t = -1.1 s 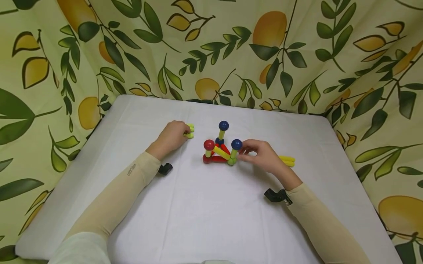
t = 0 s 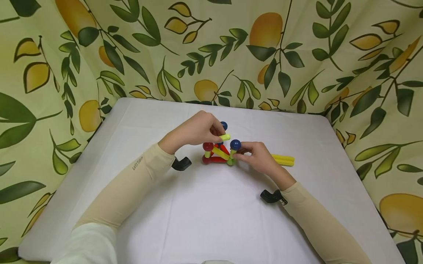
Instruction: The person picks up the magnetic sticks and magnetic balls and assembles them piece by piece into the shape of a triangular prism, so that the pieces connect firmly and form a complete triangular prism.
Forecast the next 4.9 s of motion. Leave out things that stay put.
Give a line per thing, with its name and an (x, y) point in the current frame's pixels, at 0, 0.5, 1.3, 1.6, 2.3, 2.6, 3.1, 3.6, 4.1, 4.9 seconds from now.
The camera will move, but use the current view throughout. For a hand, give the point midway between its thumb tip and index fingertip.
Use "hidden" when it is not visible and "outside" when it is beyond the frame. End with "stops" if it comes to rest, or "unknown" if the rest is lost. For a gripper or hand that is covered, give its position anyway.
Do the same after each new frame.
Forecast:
short lime-green magnetic stick: (225, 137) (224, 142) (222, 146) (221, 145) (221, 146) (221, 143) (221, 139) (222, 140) (220, 136) (219, 134)
left hand: (225, 140) (225, 145) (226, 140) (207, 149) (209, 158) (209, 152) (212, 144) (218, 163) (219, 162) (212, 155)
right hand: (234, 155) (234, 155) (234, 156) (234, 159) (234, 162) (232, 163) (234, 165) (242, 148) (241, 154) (237, 160)

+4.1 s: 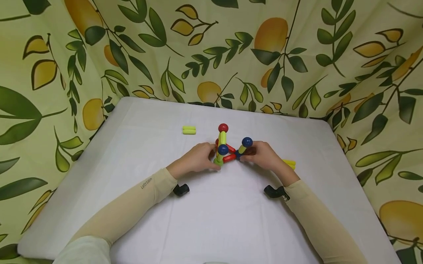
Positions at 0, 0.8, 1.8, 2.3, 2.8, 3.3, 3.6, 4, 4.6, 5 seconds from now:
long yellow magnetic stick: (289, 162) (289, 162) (289, 162) (289, 162) (289, 162) (278, 159) (277, 158) (277, 151) (267, 135) (258, 126)
left hand: (221, 163) (214, 157) (210, 156) stops
right hand: (243, 156) (239, 162) (250, 152) (275, 141) (284, 156) (283, 160) (283, 160) (280, 152) (270, 133) (262, 124)

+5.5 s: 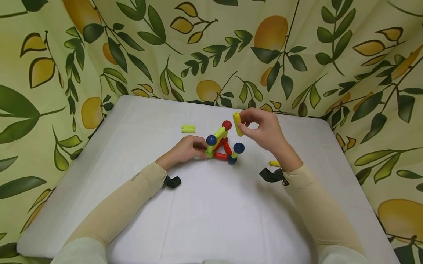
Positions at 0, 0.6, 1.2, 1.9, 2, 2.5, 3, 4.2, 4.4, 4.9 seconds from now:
long yellow magnetic stick: (238, 124) (225, 141) (224, 148) stops
left hand: (209, 154) (209, 155) (209, 154) (209, 154) (209, 154) (209, 154) (209, 154) (189, 129) stops
right hand: (242, 121) (227, 139) (226, 148) (224, 149) (224, 149) (226, 148) (234, 148) (239, 154) stops

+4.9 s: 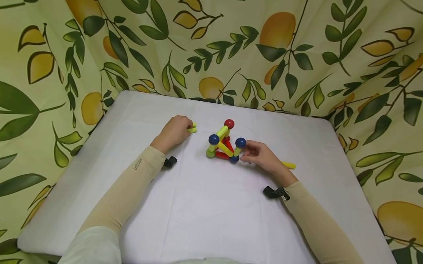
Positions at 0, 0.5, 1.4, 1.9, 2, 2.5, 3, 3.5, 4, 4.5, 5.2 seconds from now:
short lime-green magnetic stick: (222, 131) (222, 131) (222, 131) (222, 131) (222, 131) (222, 131) (222, 131) (222, 131) (222, 131) (230, 132) (234, 131)
short lime-green magnetic stick: (192, 131) (195, 124) (226, 134) (232, 138) (231, 139) (230, 142) (229, 142) (229, 141) (227, 141) (226, 142) (222, 133)
long yellow magnetic stick: (225, 149) (225, 149) (225, 149) (225, 149) (225, 149) (225, 149) (225, 149) (225, 149) (225, 149) (224, 150) (220, 137)
left hand: (191, 130) (195, 126) (226, 136) (232, 140) (232, 141) (231, 143) (229, 143) (229, 142) (209, 148) (216, 146) (221, 134)
right hand: (242, 154) (243, 153) (240, 154) (240, 154) (240, 154) (240, 153) (242, 145) (241, 146) (239, 158) (234, 165) (223, 163)

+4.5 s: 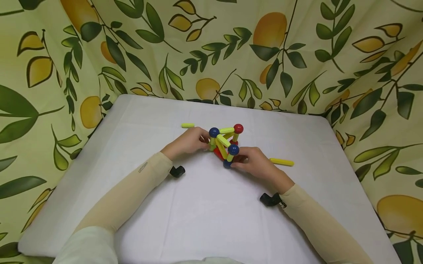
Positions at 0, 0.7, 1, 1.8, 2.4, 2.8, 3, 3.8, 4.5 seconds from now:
short lime-green magnetic stick: (223, 141) (219, 132) (219, 132) (219, 132) (219, 132) stops
long yellow magnetic stick: (221, 149) (217, 136) hidden hidden hidden hidden hidden (216, 140) (216, 140)
long yellow magnetic stick: (282, 161) (282, 161) (282, 161) (282, 161) (275, 159) (274, 159) (272, 156) (254, 123) (231, 122)
left hand: (213, 146) (218, 134) (216, 129) (201, 133) (217, 157) (215, 155) (213, 154) (210, 150) (210, 148)
right hand: (232, 163) (221, 162) (223, 161) (276, 149) (280, 162) (280, 162) (279, 158) (259, 122) (235, 120)

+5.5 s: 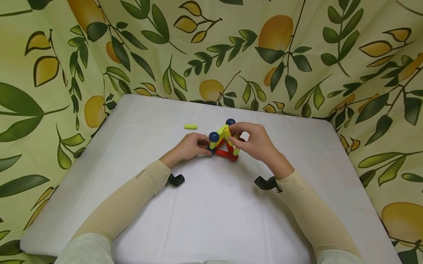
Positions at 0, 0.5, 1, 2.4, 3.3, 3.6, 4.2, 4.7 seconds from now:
long yellow magnetic stick: (229, 137) (227, 142) (225, 145) (222, 145) (225, 148) stops
left hand: (213, 150) (213, 150) (213, 150) (213, 150) (213, 152) (214, 152) (214, 152) (198, 124)
right hand: (231, 136) (228, 140) (227, 145) (225, 144) (243, 148) (238, 155) stops

